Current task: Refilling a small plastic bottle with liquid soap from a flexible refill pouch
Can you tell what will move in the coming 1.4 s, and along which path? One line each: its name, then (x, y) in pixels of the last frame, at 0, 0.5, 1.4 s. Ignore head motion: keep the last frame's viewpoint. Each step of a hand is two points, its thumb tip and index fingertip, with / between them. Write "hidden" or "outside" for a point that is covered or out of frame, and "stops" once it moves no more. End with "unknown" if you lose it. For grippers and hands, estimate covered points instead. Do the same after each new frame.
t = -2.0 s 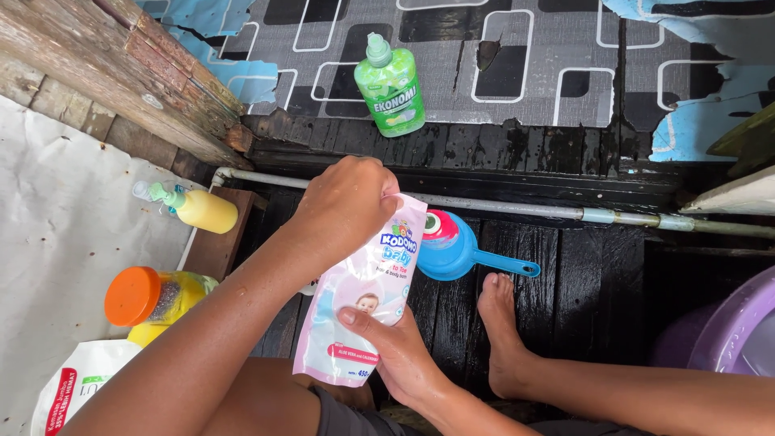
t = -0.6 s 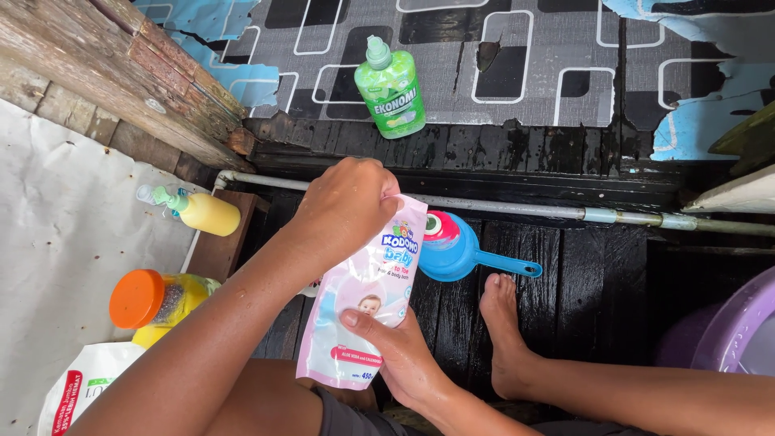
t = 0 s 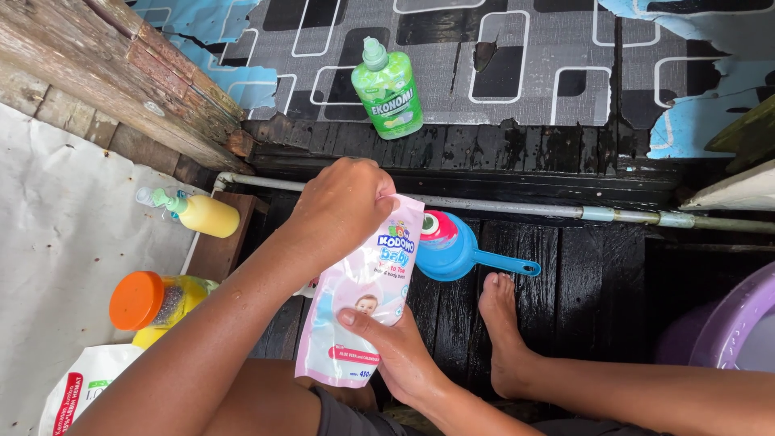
pink Kodomo baby soap refill pouch: (360, 292) (363, 287) (374, 279)
left hand: (392, 199)/(389, 208) (391, 210)/(389, 216) (384, 237)/(365, 252)
right hand: (343, 313)/(348, 280) (352, 298)/(350, 270) (356, 312)/(363, 269)

